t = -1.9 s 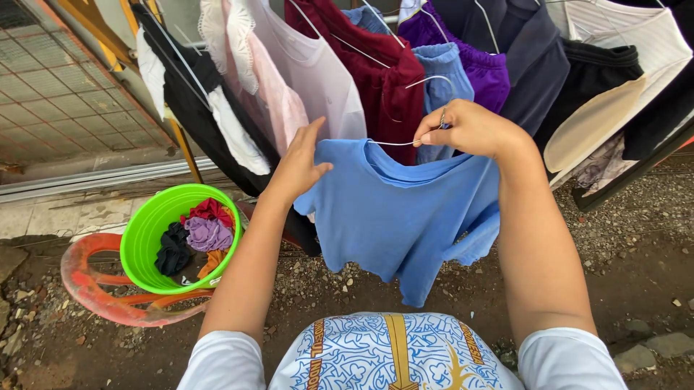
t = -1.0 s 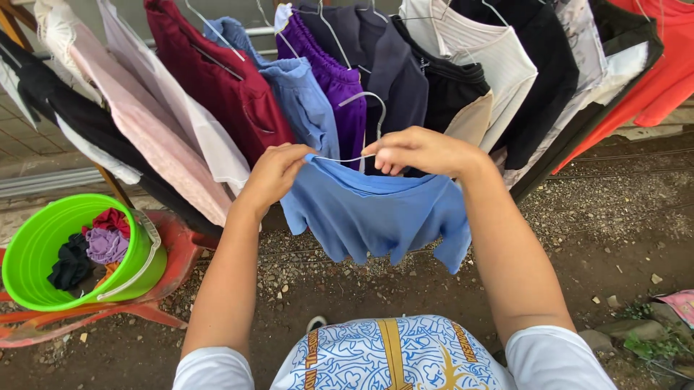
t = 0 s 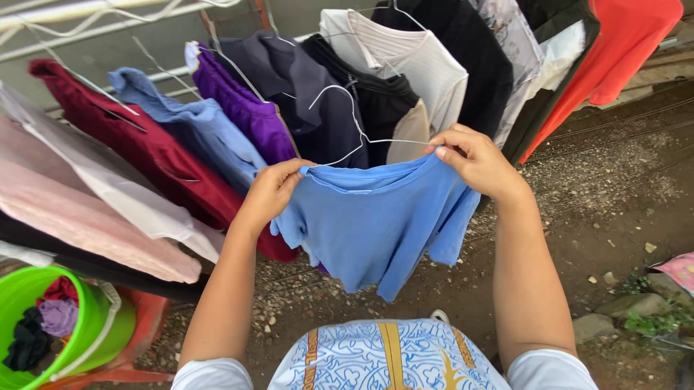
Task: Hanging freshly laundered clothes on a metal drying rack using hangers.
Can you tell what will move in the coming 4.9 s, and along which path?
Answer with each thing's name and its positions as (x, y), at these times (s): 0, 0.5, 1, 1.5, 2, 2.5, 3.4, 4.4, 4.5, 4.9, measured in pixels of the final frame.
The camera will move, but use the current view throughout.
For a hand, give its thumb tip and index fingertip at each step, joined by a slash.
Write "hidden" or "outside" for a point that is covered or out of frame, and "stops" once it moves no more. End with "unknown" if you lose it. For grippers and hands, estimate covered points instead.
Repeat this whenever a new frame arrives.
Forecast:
blue T-shirt: (374, 222) (500, 167) (610, 132) outside outside outside (635, 59) (688, 12) stops
thin wire hanger: (363, 139) (486, 104) (625, 62) outside outside outside outside outside stops
left hand: (302, 175)/(313, 165) (400, 152)/(405, 141) (503, 123)/(515, 111) (584, 77)/(611, 57) (595, 70)/(578, 63) (601, 70)/(585, 65) (603, 72)/(590, 64) (597, 82)/(605, 41) (596, 86)/(602, 43) (586, 101)/(584, 60)
right hand: (437, 154)/(431, 152) (543, 113)/(540, 111) (675, 85)/(675, 80) outside outside outside (607, 14)/(596, 18) (602, 78)/(628, 31) (592, 88)/(610, 43) (576, 105)/(588, 51)

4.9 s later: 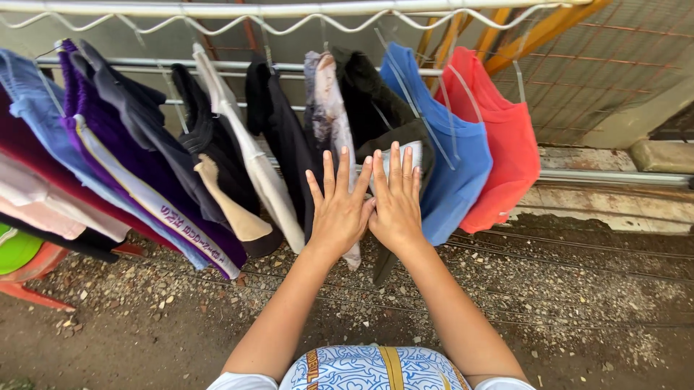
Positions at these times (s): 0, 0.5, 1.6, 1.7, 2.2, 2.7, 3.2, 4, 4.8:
left hand: (373, 200)/(369, 158) (232, 191)/(238, 182) (84, 186)/(91, 187) (57, 186)/(67, 191) outside outside outside outside outside
right hand: (373, 200)/(379, 150) (241, 221)/(241, 170) (89, 237)/(69, 193) (66, 235)/(51, 187) outside outside outside outside outside

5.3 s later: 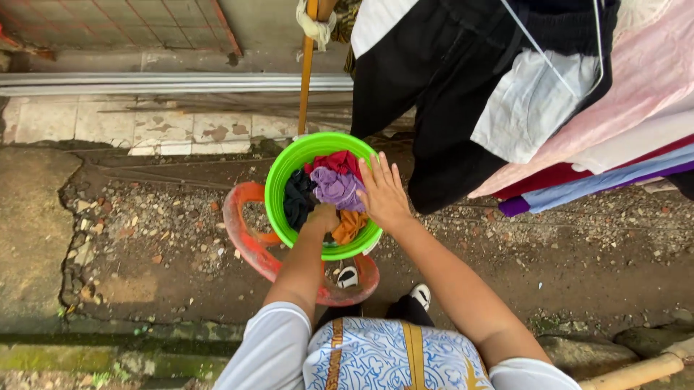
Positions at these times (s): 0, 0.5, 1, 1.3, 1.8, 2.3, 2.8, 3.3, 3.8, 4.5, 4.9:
brown drawstring pants: (372, 198) (372, 198) (372, 198) (338, 217) (357, 181) (385, 152) (429, 132) (618, 143) (652, 117) (645, 171) (634, 140)
orange garment: (349, 225) (349, 225) (360, 193) (393, 204) stops
left hand: (335, 218)/(333, 209) (334, 221)/(332, 213) (339, 192)/(332, 208) (348, 177)/(340, 199) (344, 191)/(339, 146) (336, 160)/(335, 146) (396, 116)/(408, 87) (607, 48)/outside (639, 67)/(645, 35) (618, 155)/(625, 91) (689, 57)/outside
right hand: (358, 192)/(363, 159) (362, 182)/(368, 152) (364, 203)/(361, 178) (345, 225)/(347, 193) (400, 143)/(395, 133) (486, 114)/(496, 94) (480, 149)/(463, 130) (613, 133)/(595, 111) outside outside outside

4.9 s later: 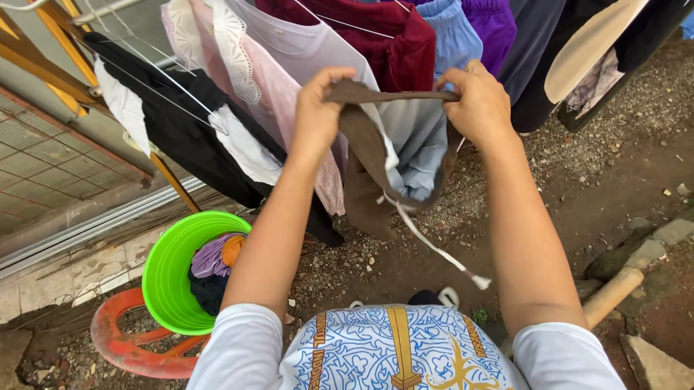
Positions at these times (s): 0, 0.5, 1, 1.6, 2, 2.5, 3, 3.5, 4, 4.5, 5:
brown drawstring pants: (393, 152) (446, 123) (529, 90) (578, 35) outside outside outside outside outside outside outside
left hand: (348, 99)/(356, 74) (388, 77)/(395, 59) (443, 70)/(466, 51) (495, 15)/outside outside outside outside outside outside outside outside
right hand: (449, 105)/(441, 86) (536, 46)/(526, 33) (605, 6)/outside outside outside outside outside outside outside outside outside

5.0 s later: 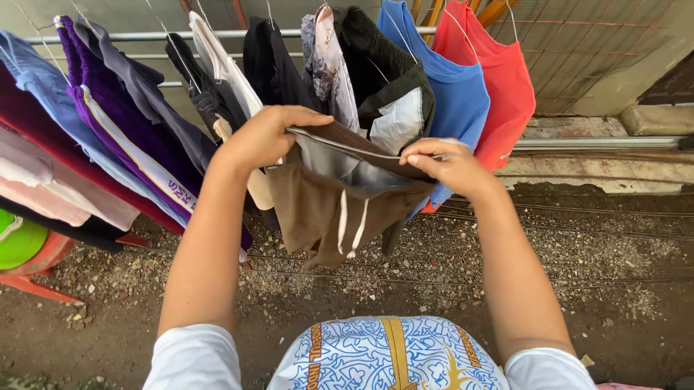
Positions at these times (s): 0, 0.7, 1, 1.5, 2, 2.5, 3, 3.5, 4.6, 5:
blue T-shirt: (450, 97) (450, 97) (450, 97) (450, 97) (450, 97) (450, 97) (450, 97) (450, 97) (353, 30) (359, 46)
thin wire hanger: (403, 38) (403, 38) (403, 38) (403, 38) (403, 38) (403, 38) (403, 38) (403, 38) outside outside
brown drawstring pants: (342, 195) (392, 198) (385, 194) (383, 200) (423, 192) (474, 201) (425, 171) (410, 159) (447, 162) (452, 167)
thin wire hanger: (385, 154) (376, 127) (380, 122) (396, 104) (441, 94) (469, 112) (424, 72) (420, 58) (450, 62) (466, 72)
dark olive pants with white pocket: (390, 92) (390, 92) (390, 92) (390, 92) (390, 92) (390, 92) (309, 93) (326, 66) stops
pale floral garment: (331, 74) (331, 74) (331, 74) (331, 74) (331, 74) (331, 74) (331, 74) (293, 115) (282, 85) (282, 85)
left hand: (288, 139)/(327, 117) (316, 154)/(331, 140) (337, 138)/(341, 122) (330, 118)/(328, 118) (373, 120)/(369, 121) (378, 112)/(376, 93) (336, 109)/(340, 95) (306, 100)/(297, 69) (412, 42)/(409, 12) (394, 47)/(379, 25)
right hand: (411, 158)/(404, 159) (384, 125)/(381, 123) (384, 128)/(384, 129) (461, 155)/(447, 155) (507, 132)/(495, 120) (542, 144)/(534, 134) (472, 106)/(463, 97) (459, 93)/(454, 88) (498, 104)/(495, 96) (514, 115)/(511, 106)

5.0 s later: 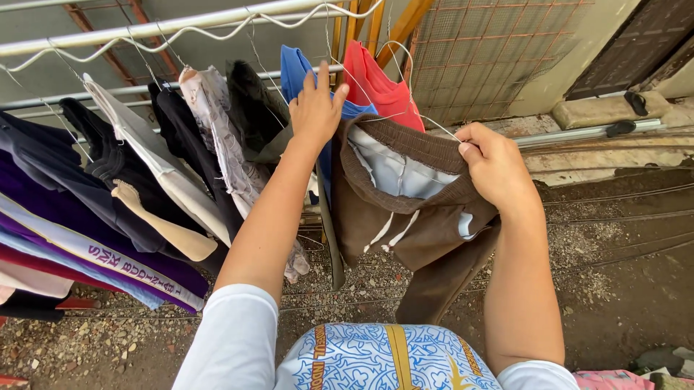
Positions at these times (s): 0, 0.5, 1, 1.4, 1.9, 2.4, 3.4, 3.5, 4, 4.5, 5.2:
blue T-shirt: (309, 92) (315, 79) (301, 90) (306, 113) (314, 121) (318, 140) stops
thin wire hanger: (329, 49) (334, 46) (311, 47) (305, 40) (313, 44) (315, 56) stops
brown drawstring pants: (412, 200) (414, 203) (412, 215) (468, 239) (409, 202) (380, 149) (381, 161) stops
thin wire hanger: (412, 110) (406, 118) (399, 133) (476, 151) (411, 103) (391, 53) (379, 69) (385, 67) stops
coral red shirt: (382, 89) (382, 89) (382, 89) (382, 89) (382, 89) (382, 89) (382, 89) (395, 95) (414, 102) (432, 114) (432, 114)
left hand: (344, 88)/(328, 67) (361, 93)/(347, 65) (329, 94)/(323, 77) (319, 92)/(323, 78) (330, 102)/(329, 83) (327, 124)/(327, 82) (344, 122)/(336, 79) (344, 124)/(338, 80) (345, 125)/(340, 82) (366, 120)/(351, 76) (191, 76)/(150, 31)
right hand: (462, 147)/(458, 139) (455, 153)/(452, 148) (462, 165)/(459, 158) (561, 193)/(552, 182) (458, 138)/(456, 131) (413, 81)/(411, 78) (411, 93)/(417, 75) (404, 97)/(404, 88) (436, 93)/(432, 92) (386, 113)/(393, 75) (381, 54)/(426, 8)

